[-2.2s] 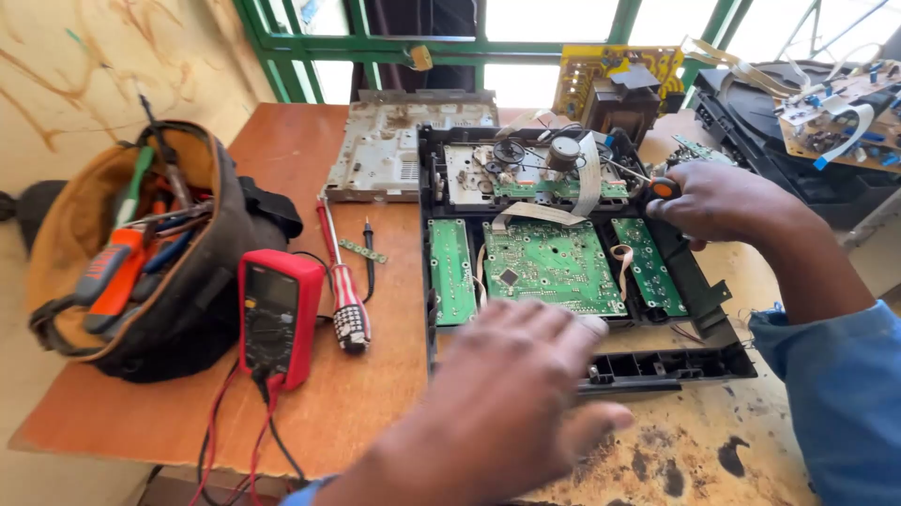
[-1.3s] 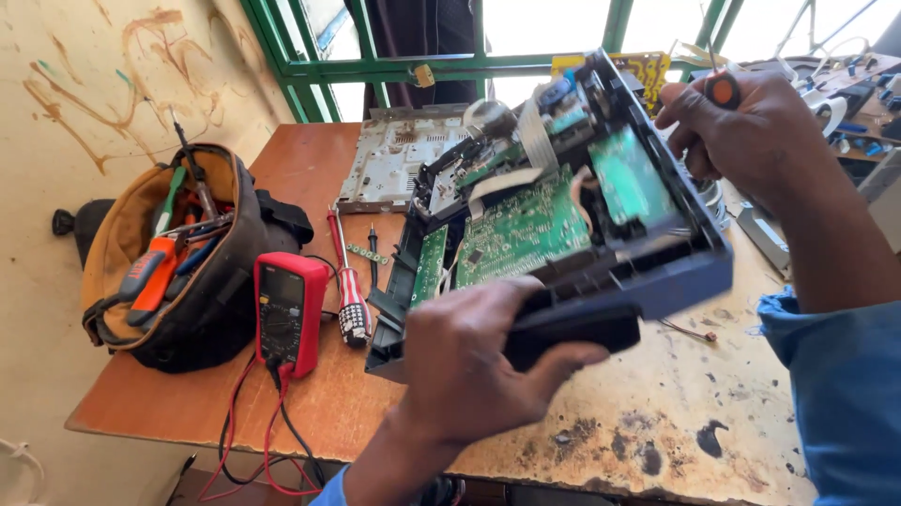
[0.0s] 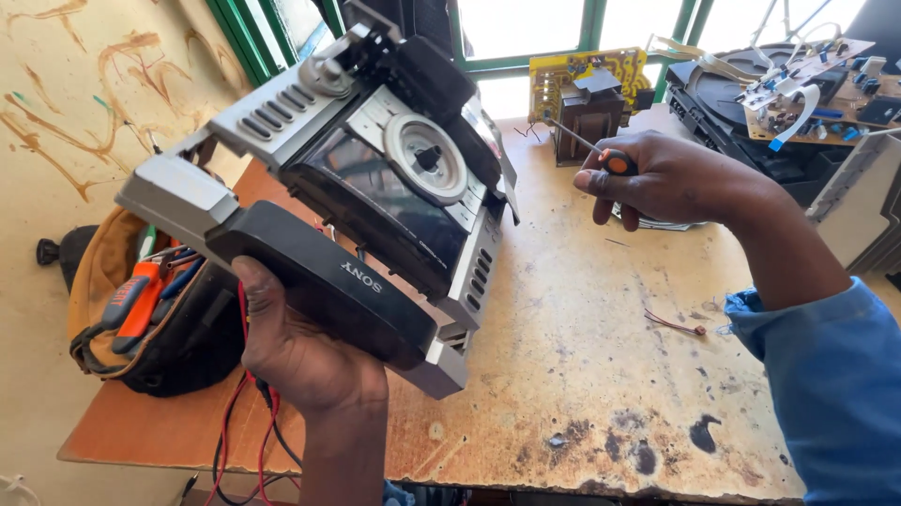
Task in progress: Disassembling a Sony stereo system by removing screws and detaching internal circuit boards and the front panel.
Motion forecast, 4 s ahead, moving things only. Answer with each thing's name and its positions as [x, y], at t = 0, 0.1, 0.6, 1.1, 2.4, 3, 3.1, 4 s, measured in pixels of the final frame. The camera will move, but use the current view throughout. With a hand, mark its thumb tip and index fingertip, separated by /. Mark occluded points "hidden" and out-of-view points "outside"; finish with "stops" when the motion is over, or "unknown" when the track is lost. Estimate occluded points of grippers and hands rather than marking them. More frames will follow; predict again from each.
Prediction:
Sony stereo front panel: [359, 204] [353, 214] [422, 209] [497, 246] [492, 275] stops
orange and black screwdriver: [610, 159] [604, 164] [570, 177] [600, 169] [493, 135] [473, 151] [473, 151] [502, 155]
left hand: [246, 267]/[264, 224] [238, 273]/[297, 231] [367, 276]/[389, 225] [472, 337]/[500, 296] [466, 205]/[480, 189] [472, 216]/[477, 200] [473, 216]/[478, 201] [476, 215]/[486, 205]
right hand: [578, 181]/[589, 198] [574, 187]/[584, 200] [538, 187]/[549, 204] [567, 186]/[582, 203] [475, 156]/[493, 130] [447, 165]/[470, 143] [447, 166]/[469, 143] [488, 154]/[494, 141]

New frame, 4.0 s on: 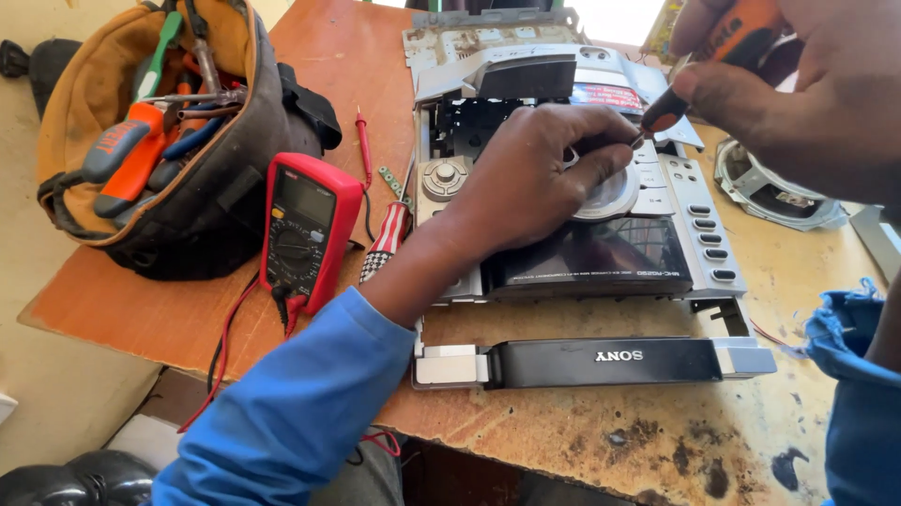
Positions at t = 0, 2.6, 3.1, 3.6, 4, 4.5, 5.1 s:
orange and black screwdriver: [697, 77] [649, 121] [648, 112] [650, 97] [613, 61] [595, 36] [603, 39]
left hand: [628, 154]/[641, 144] [652, 151]/[654, 139] [651, 146]/[656, 138] [648, 148]/[654, 131] [646, 113]/[623, 110] [629, 84]/[605, 93] [627, 94]/[612, 86]
right hand: [678, 71]/[692, 52] [637, 67]/[715, 118] [635, 66]/[685, 112] [668, 76]/[659, 80] [635, 168]/[648, 173] [653, 172]/[651, 175] [824, 119]/[846, 118]

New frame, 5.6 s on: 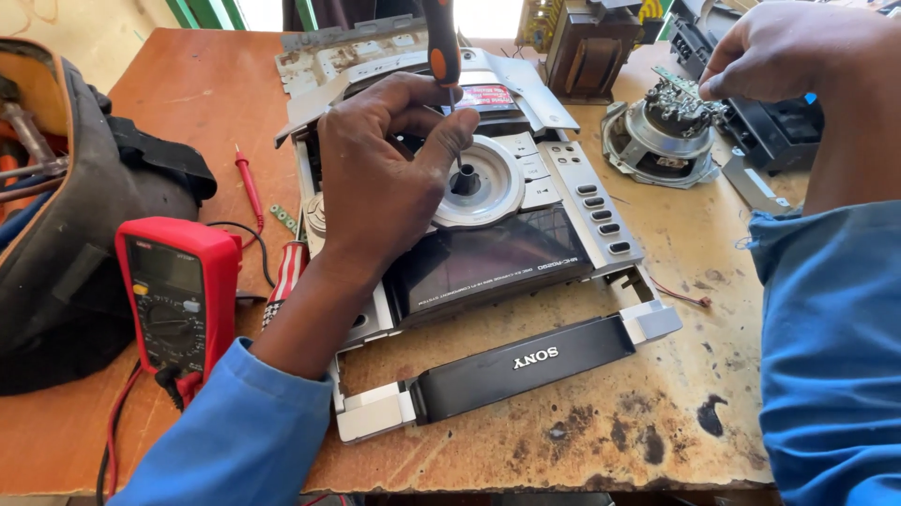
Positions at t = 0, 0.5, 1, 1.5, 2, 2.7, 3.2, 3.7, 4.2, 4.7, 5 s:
orange and black screwdriver: [442, 49] [450, 57] [448, 54] [442, 65] [449, 71] [442, 41] [431, 30] [414, 43] [452, 52] [446, 58] [461, 48]
left hand: [474, 111]/[459, 105] [474, 120]/[462, 119] [471, 120]/[459, 123] [463, 135]/[445, 141] [459, 144]/[443, 153] [458, 133]/[454, 123] [453, 119]/[408, 130] [460, 135]/[422, 137] [468, 149]/[450, 106] [462, 160]/[446, 109] [469, 164]/[434, 109]
right hand: [699, 93]/[711, 90] [623, 171]/[620, 176] [592, 133]/[596, 146] [433, 34]/[519, 65] [434, 67]/[482, 52] [422, 66]/[457, 18] [362, 41]/outside [389, 87]/outside [422, 38]/outside [467, 44]/outside [390, 36]/outside

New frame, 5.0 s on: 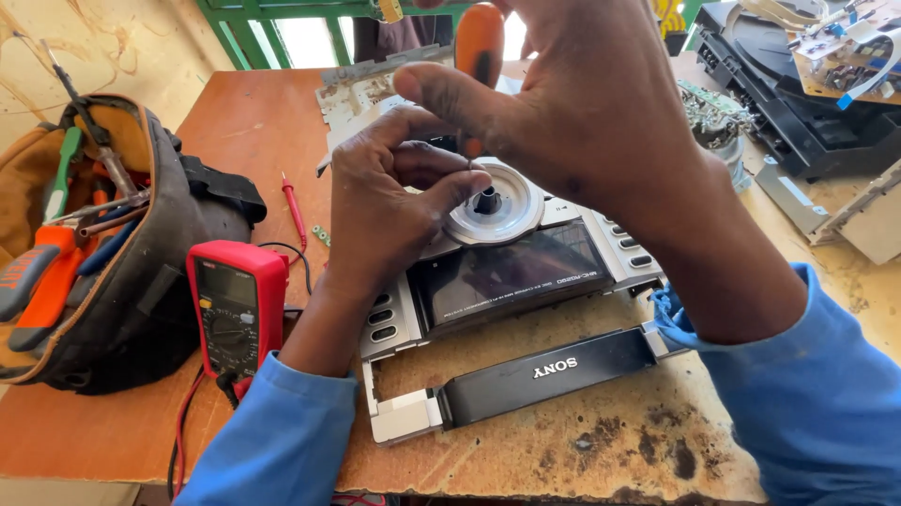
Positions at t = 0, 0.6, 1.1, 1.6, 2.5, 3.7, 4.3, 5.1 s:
orange and black screwdriver: [477, 84] [474, 80] [485, 79] [494, 79] [564, 67] [594, 92] [641, 183] [670, 192]
left hand: [490, 182]/[457, 135] [492, 179]/[463, 132] [489, 172]/[461, 128] [474, 173]/[464, 113] [476, 199]/[470, 64] [483, 133]/[463, 103] [483, 142]/[466, 135] [499, 173]/[485, 162]
right hand: [416, 78]/[463, 21] [411, 99]/[479, 73] [445, 117]/[466, 52] [476, 102]/[495, 76] [547, 31]/[567, 68] [565, 133]/[594, 132] [639, 200]/[639, 206] [681, 207]/[685, 214]

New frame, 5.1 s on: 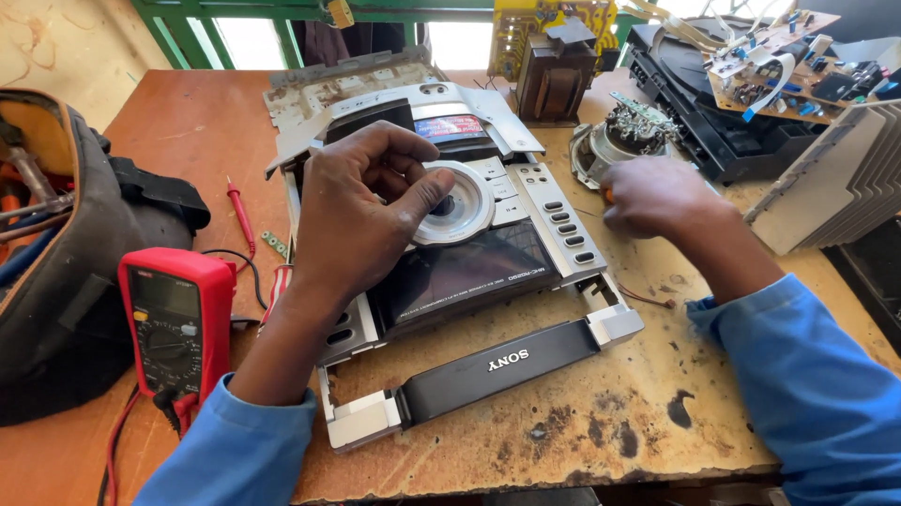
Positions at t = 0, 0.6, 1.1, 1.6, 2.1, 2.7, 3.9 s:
Sony stereo front panel: [450, 256] [450, 256] [450, 256] [455, 250] [464, 228] [387, 184] [486, 192]
orange and black screwdriver: [610, 195] [650, 155] [596, 196] [644, 243] [653, 239] [597, 268] [554, 203]
left hand: [451, 176]/[437, 165] [316, 132]/[292, 155] [315, 194]/[279, 225] [352, 192]/[288, 184] [376, 169]/[280, 131] outside [547, 414]/[438, 137]
right hand: [619, 209]/[623, 215] [624, 171]/[635, 178] [541, 210]/[570, 229] [537, 198]/[576, 230] [545, 189]/[587, 225] [518, 221]/[536, 277] [521, 210]/[536, 249]

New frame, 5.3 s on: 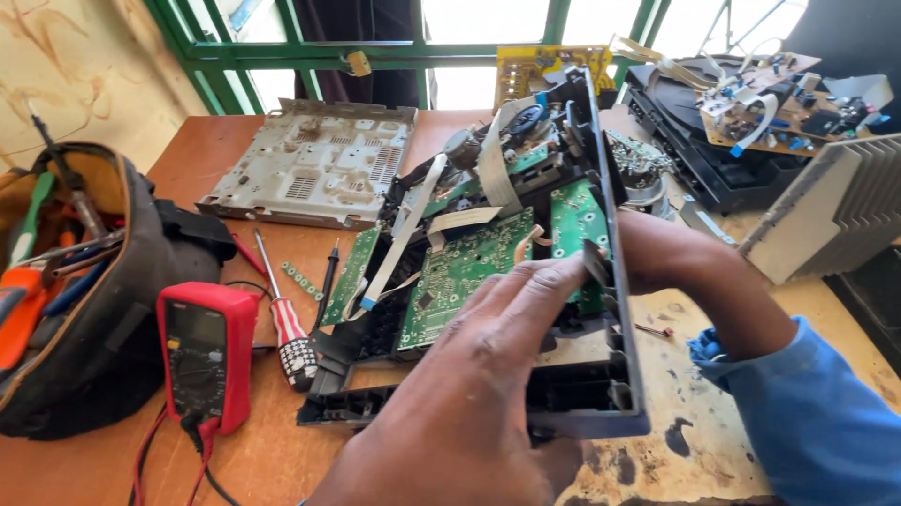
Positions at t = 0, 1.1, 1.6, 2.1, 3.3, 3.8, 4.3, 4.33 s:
Sony stereo front panel: [493, 267] [496, 276] [492, 288] [484, 287] [444, 297] stops
orange and black screwdriver: hidden [666, 209] [635, 209] [607, 223] [530, 247] [567, 163] [476, 190] [479, 192]
left hand: [583, 432]/[600, 244] [598, 456]/[631, 310] [626, 461]/[632, 311] [456, 386]/[479, 256] [437, 315]/[394, 217] [438, 300]/[427, 259] [458, 301]/[460, 259] [462, 301]/[465, 253]
right hand: [562, 286]/[566, 280] [634, 228]/[631, 220] [590, 207]/[612, 224] [570, 217]/[593, 244] [497, 270]/[498, 244] [529, 177]/[535, 150] [449, 202]/[479, 157] [451, 203]/[483, 158]

